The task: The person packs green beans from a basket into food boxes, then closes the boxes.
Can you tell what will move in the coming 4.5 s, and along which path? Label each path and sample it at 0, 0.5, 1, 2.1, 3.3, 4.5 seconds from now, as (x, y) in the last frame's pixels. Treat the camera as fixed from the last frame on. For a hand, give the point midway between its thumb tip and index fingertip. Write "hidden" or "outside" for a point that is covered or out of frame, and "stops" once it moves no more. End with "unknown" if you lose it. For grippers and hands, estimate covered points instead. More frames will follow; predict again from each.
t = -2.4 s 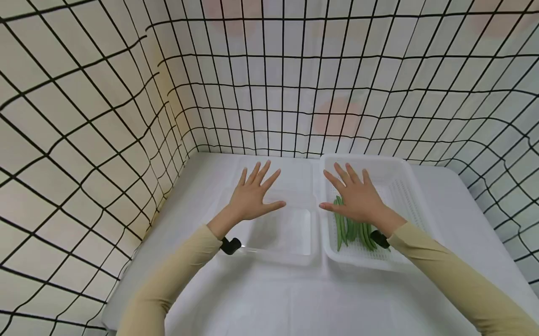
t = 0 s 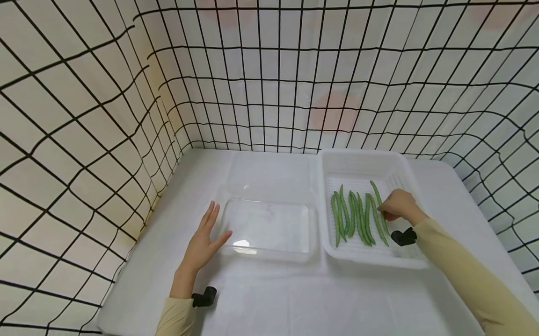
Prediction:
green bean: (381, 206) (332, 187) (254, 210) (243, 221) stops
right hand: (384, 210) (333, 189) (258, 210) (249, 219) (376, 197) (373, 215)

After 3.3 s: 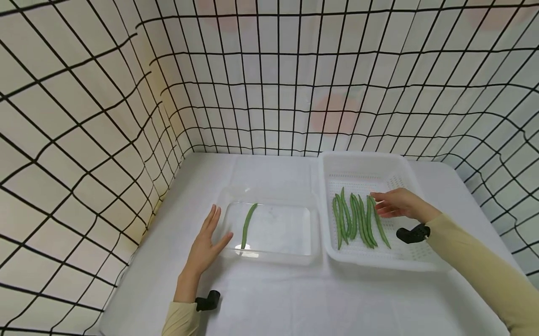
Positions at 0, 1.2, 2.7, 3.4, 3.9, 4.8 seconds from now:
green bean: (378, 222) (373, 221) (270, 216) (258, 225) stops
right hand: (376, 198) (374, 217) (273, 208) (261, 221) (263, 220) (352, 185)

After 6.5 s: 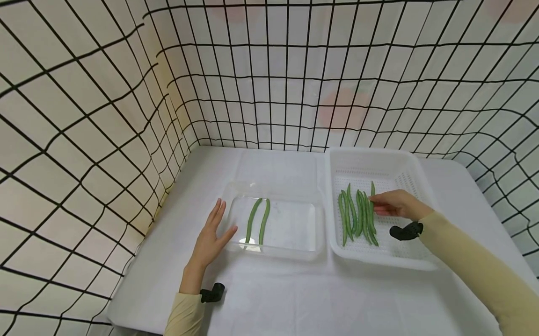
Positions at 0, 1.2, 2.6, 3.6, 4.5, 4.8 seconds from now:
green bean: (371, 208) (284, 208) (270, 222) stops
right hand: (370, 200) (285, 199) (279, 210) (373, 193) (367, 211) (365, 213)

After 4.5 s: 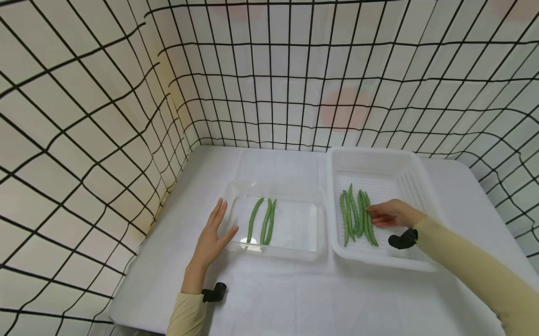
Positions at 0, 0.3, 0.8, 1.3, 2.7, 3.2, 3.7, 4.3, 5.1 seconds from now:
green bean: (370, 219) (368, 219) (369, 214) (359, 197) (283, 218) stops
right hand: (369, 211) (367, 213) (369, 207) (362, 189) (285, 212) (287, 216) (287, 216) (311, 186) (379, 203)

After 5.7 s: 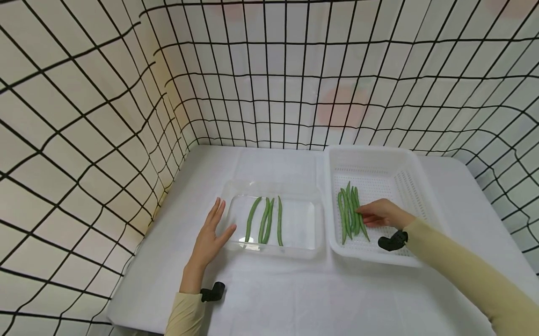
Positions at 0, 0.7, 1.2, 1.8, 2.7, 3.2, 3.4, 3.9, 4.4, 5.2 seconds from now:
green bean: (360, 215) (363, 208) (339, 195) (297, 205) (288, 220) (282, 221) stops
right hand: (359, 212) (362, 204) (340, 192) (299, 200) (290, 220) (291, 212) (297, 199) (351, 185) (368, 202) (355, 209)

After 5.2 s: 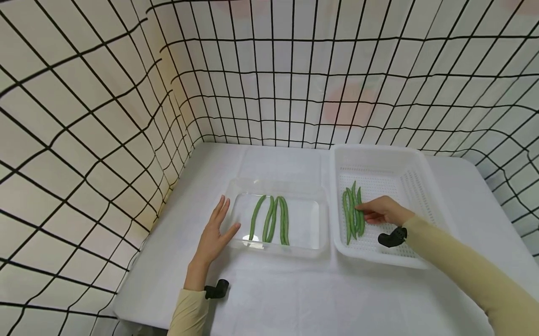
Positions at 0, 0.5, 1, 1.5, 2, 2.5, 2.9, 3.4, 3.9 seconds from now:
green bean: (361, 212) (364, 207) (366, 195) (339, 191) (305, 198) (293, 212) (294, 222) (302, 224) (302, 224)
right hand: (361, 210) (366, 205) (368, 193) (342, 188) (308, 195) (296, 211) (296, 217) (308, 195) (361, 196)

